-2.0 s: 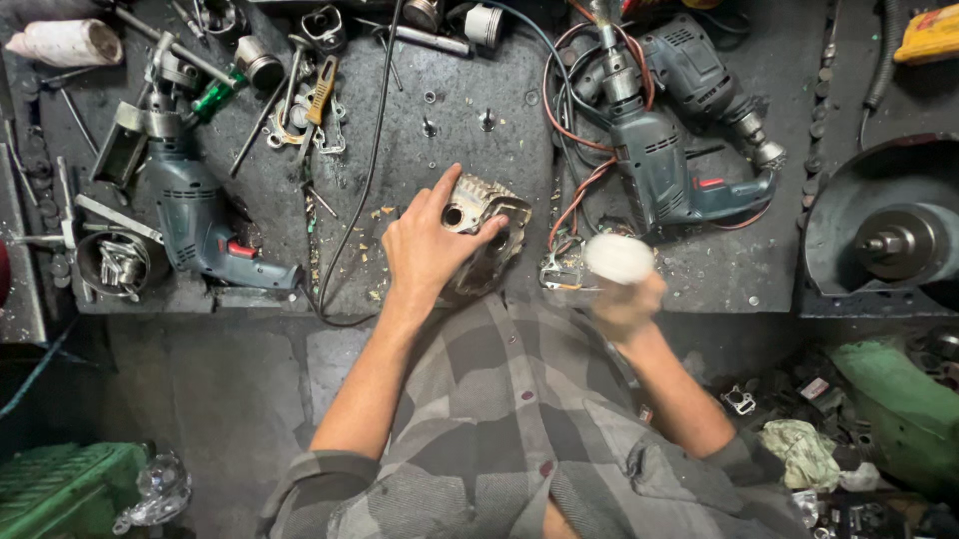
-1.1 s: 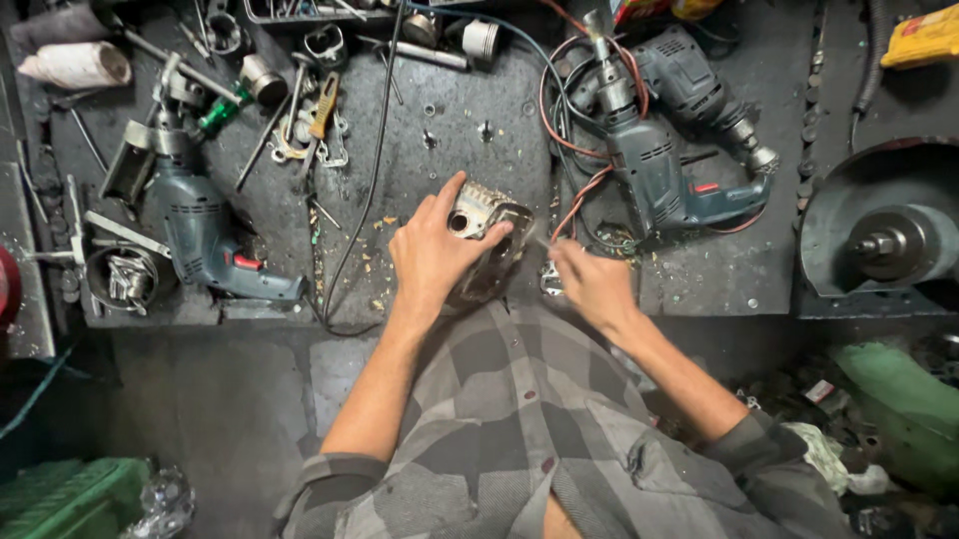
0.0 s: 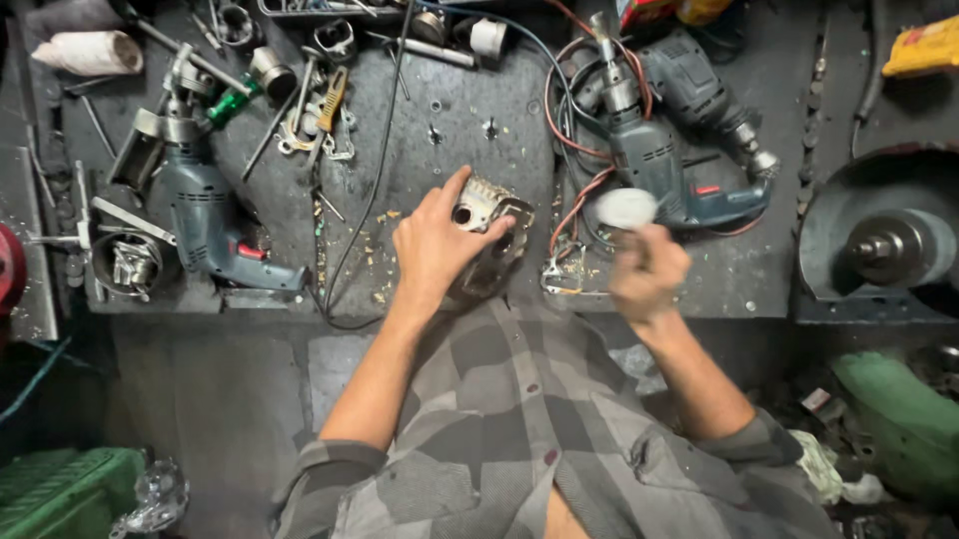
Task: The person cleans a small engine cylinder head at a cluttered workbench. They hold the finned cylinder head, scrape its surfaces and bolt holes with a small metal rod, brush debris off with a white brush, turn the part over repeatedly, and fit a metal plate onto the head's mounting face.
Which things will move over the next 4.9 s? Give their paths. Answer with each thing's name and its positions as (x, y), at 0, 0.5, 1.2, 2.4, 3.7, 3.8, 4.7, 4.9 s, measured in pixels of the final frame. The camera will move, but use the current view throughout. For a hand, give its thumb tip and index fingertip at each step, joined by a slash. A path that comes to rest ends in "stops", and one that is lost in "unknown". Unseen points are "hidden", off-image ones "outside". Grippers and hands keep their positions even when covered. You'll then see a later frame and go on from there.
finned engine cylinder head: (487, 234) (486, 236) (484, 240) (464, 244) (460, 248) (473, 232) (511, 214) (512, 215)
steel engine valve with wide head: (629, 222) (661, 246) (565, 235) (563, 218) (568, 226) (580, 222) (565, 192) (583, 188)
left hand: (511, 223)/(466, 167) (510, 226)/(462, 170) (507, 226)/(461, 169) (450, 217)/(417, 183) (487, 220)/(449, 190) (498, 231)/(458, 209) (461, 243)/(453, 219) (444, 219)/(452, 207)
right hand: (613, 243)/(611, 236) (604, 242)/(599, 240) (576, 249)/(571, 247) (565, 235)/(562, 234) (570, 244)/(561, 250) (580, 238)/(568, 245) (568, 210)/(553, 212) (587, 206)/(568, 210)

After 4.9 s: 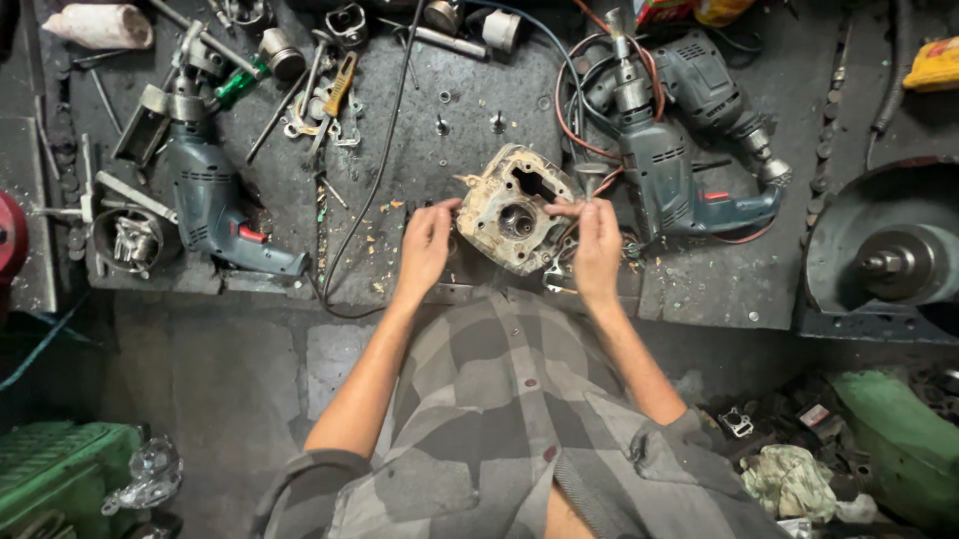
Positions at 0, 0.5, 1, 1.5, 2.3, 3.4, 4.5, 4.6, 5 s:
finned engine cylinder head: (515, 210) (517, 211) (538, 210) (571, 200) (576, 203) stops
steel engine valve with wide head: (589, 186) (600, 204) (586, 221) (598, 253) (656, 268) (654, 272) (709, 276) (659, 296) (574, 261)
left hand: (447, 211)/(455, 199) (471, 245)/(469, 204) (506, 254)/(510, 220) (536, 252)/(552, 221) (536, 260)/(560, 229) (539, 256)/(568, 226) (543, 251)/(569, 213) stops
right hand: (592, 204)/(573, 207) (605, 218)/(583, 224) (590, 238)/(578, 219) (623, 278)/(625, 271) (635, 286)/(634, 281) (635, 291)/(630, 286) (659, 290)/(647, 294) (653, 297)/(642, 289) (611, 287)/(606, 293)

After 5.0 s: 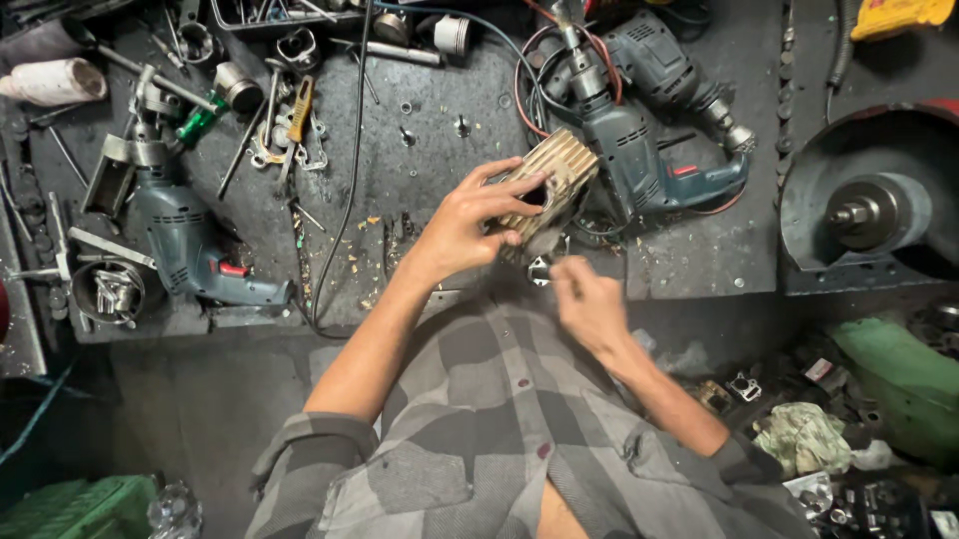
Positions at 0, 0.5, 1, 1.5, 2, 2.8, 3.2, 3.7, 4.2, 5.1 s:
finned engine cylinder head: (545, 192) (538, 189) (538, 195) (529, 197) (491, 206) (426, 274) (399, 292) (419, 279) (393, 283) (401, 277)
steel engine valve with wide head: (548, 255) (593, 250) (626, 276) (523, 262) (544, 238) (465, 286) (469, 232) (369, 167) stops
slim steel engine valve: (271, 103) (271, 103) (271, 103) (271, 103) (271, 103) (271, 103) (271, 103) (271, 103) (271, 103) (259, 80)
left hand: (512, 247)/(535, 207) (508, 246)/(527, 207) (505, 245)/(525, 209) (494, 251)/(511, 217) (483, 260)/(465, 202) (421, 259)/(386, 214) (420, 257)/(373, 200) (437, 195)/(414, 199) (302, 185)/(301, 196) (256, 95)/(239, 105)
right hand: (591, 274)/(587, 281) (586, 269)/(584, 269) (607, 268)/(600, 265) (552, 276)/(553, 268) (570, 236)/(566, 236) (480, 267)/(470, 257) (491, 203)/(486, 204) (483, 197)/(484, 157) (451, 258)/(439, 230) (488, 259)/(476, 248)

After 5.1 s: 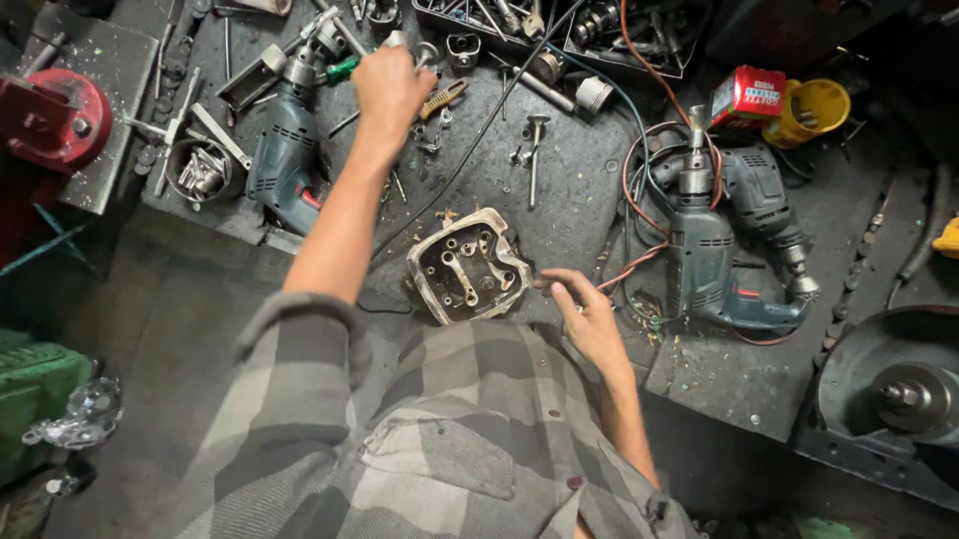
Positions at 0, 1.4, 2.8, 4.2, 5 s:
finned engine cylinder head: (469, 269) (473, 265) (495, 245) (500, 258) (542, 274)
slim steel engine valve: (420, 57) (492, 239) (542, 288) (556, 284) (585, 328)
left hand: (429, 66)/(410, 67) (463, 225)/(464, 203) (509, 267)/(496, 237) (516, 248)/(501, 215) (557, 299)/(525, 223)
right hand: (555, 288)/(547, 275) (527, 265)/(520, 249) (557, 292)/(546, 298) (564, 290)/(565, 283) (586, 322)/(581, 304)

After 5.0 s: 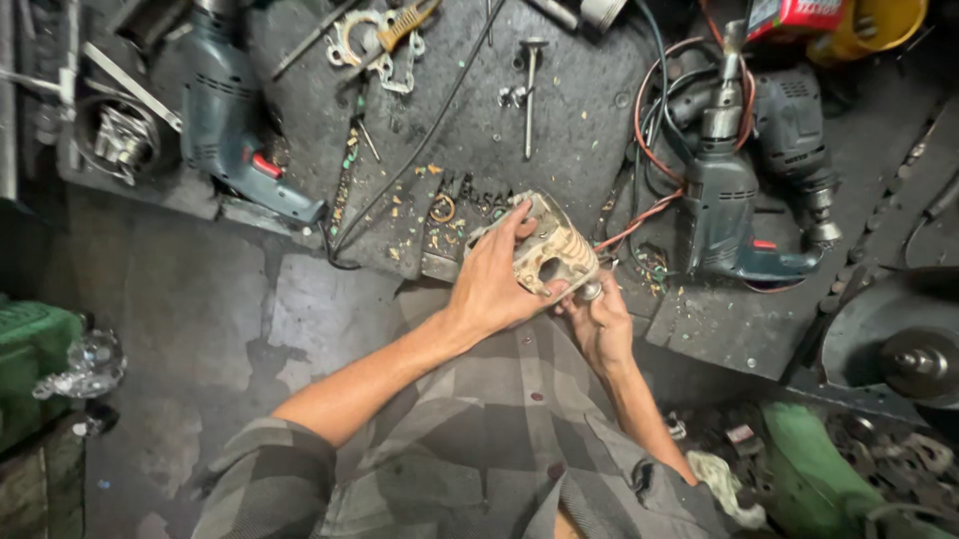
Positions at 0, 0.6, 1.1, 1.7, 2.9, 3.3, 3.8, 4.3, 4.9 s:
finned engine cylinder head: (542, 252) (537, 275) (537, 279) (534, 245) (485, 251) (477, 247) (478, 247) (498, 228) (491, 227)
slim steel engine valve: (587, 290) hidden hidden (584, 295) (491, 180) (385, 191) (331, 10) hidden hidden
left hand: (561, 289)/(523, 202) (561, 294)/(539, 228) (556, 291)/(542, 233) (533, 265)/(522, 205) (477, 209)/(501, 170) (386, 126)/(407, 133) (339, 1)/outside (505, 255)/(495, 207) (499, 240)/(475, 190)
right hand: (591, 297)/(585, 275) (585, 301)/(578, 274) (581, 292)/(578, 281) (597, 285)/(578, 279) (543, 282)/(539, 233) (517, 276)/(527, 223) (521, 284)/(522, 230) (534, 251)/(544, 205) (528, 247)/(530, 210)

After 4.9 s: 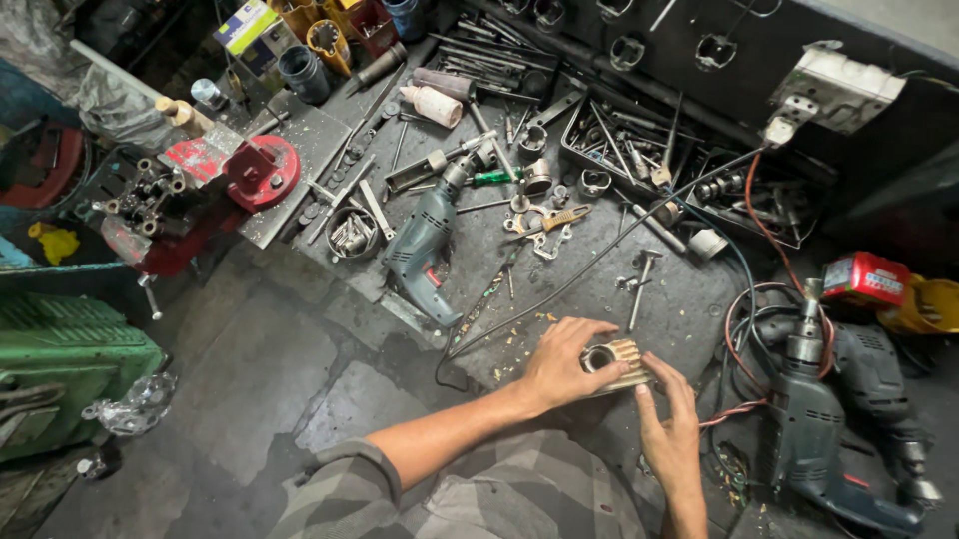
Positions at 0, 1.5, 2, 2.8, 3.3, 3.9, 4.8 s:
thin dark metal rod: (484, 205) (484, 205) (484, 205) (484, 205) (494, 206) (495, 220) (627, 415)
left hand: (624, 371)/(612, 330) (593, 358)/(598, 321) (606, 364)/(602, 331) (617, 366)/(600, 354) (489, 225)/(488, 213) (514, 213)/(498, 206) (604, 368)/(614, 333)
right hand: (640, 388)/(647, 359) (613, 362)/(632, 338) (622, 381)/(627, 352) (653, 438)/(656, 408) (679, 436)/(671, 417) (666, 396)/(664, 377) (646, 417)/(647, 402)

